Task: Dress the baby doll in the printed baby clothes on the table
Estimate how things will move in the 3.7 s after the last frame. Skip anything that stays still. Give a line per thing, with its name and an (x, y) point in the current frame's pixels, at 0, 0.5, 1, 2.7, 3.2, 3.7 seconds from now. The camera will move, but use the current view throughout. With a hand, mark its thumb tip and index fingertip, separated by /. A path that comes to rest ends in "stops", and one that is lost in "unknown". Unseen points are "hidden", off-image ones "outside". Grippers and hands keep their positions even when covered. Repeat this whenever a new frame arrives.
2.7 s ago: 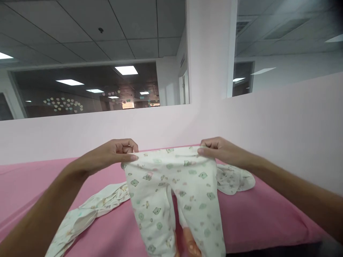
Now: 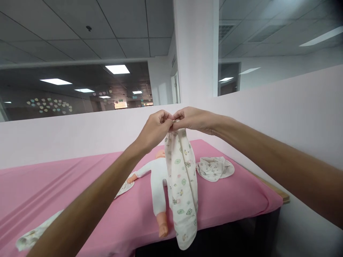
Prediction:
white baby pants with green print: (182, 182) (188, 161) (192, 172) (194, 184) (205, 168) (207, 170)
white baby shirt with yellow print: (124, 188) (124, 188) (124, 188) (124, 188) (124, 188) (92, 202)
left hand: (172, 121)/(174, 123) (178, 164)/(158, 146) (179, 172)/(181, 164) (168, 200)/(169, 194) (159, 206)/(163, 202) (117, 192)/(114, 187)
right hand: (171, 133)/(176, 129) (168, 109)/(167, 104) (182, 106)/(179, 100) (199, 171)/(198, 176) (197, 166)/(199, 165) (194, 177)/(197, 168)

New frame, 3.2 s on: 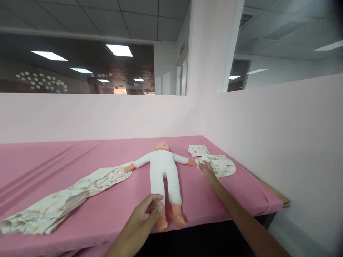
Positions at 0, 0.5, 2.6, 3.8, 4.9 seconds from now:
white baby shirt with yellow print: (99, 182) (85, 191) (137, 179) (157, 180) (148, 204)
left hand: (162, 202)/(165, 197) (112, 181)/(110, 175) (124, 106)/(119, 103) (153, 130)/(158, 124) (154, 162)/(151, 159)
right hand: (199, 162)/(200, 160) (194, 172)/(197, 163) (159, 143)/(158, 149) (152, 146)/(159, 141) (158, 167)/(174, 165)

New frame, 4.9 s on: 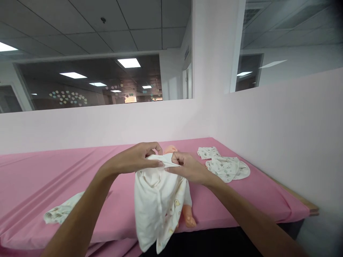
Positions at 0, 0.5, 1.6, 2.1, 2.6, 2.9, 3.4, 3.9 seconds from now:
white baby shirt with yellow print: (158, 196) (159, 197) (148, 192) (138, 215) outside (130, 225) (133, 215) (131, 203)
left hand: (163, 163)/(160, 161) (159, 159)/(152, 164) (130, 169)/(115, 174) unknown
right hand: (166, 168)/(181, 166) (169, 175)/(180, 174) (197, 167)/(188, 170) unknown

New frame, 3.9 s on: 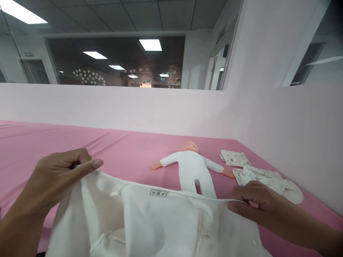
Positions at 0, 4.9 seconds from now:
white baby shirt with yellow print: (158, 225) (168, 172)
left hand: (105, 158)/(83, 174) (173, 156)/(171, 155)

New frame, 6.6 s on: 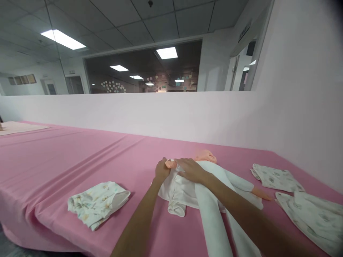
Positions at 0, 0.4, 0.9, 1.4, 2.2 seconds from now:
white baby shirt with yellow print: (180, 191) (178, 184) (182, 190) (181, 186) (182, 187)
baby doll with white body: (212, 187) (212, 185) (213, 180) (210, 190) (212, 184)
left hand: (170, 162)/(168, 164) (172, 146)/(169, 155) (195, 156)/(193, 161) (196, 174)/(199, 168) (196, 176)/(193, 178)
right hand: (179, 172)/(175, 162) (178, 165)/(181, 165) (180, 176)/(177, 174) (187, 159)/(184, 156) (230, 177)/(227, 181)

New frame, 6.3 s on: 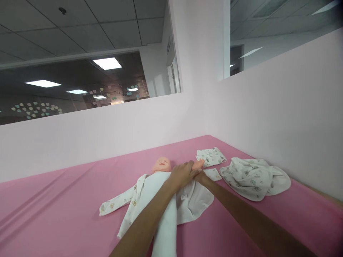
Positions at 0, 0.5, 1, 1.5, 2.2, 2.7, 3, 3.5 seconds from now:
white baby shirt with yellow print: hidden (196, 188) (191, 190) (186, 190) (175, 192) (174, 193) (173, 208) (177, 195)
baby doll with white body: (158, 193) (157, 191) (158, 193) (161, 205) (156, 207) stops
left hand: (199, 170)/(194, 171) (194, 173)/(189, 173) (184, 187)/(184, 181) (175, 186)/(178, 185) (137, 203)/(137, 205) (129, 198)/(129, 200) (149, 199)/(150, 193) (150, 177)/(149, 181)

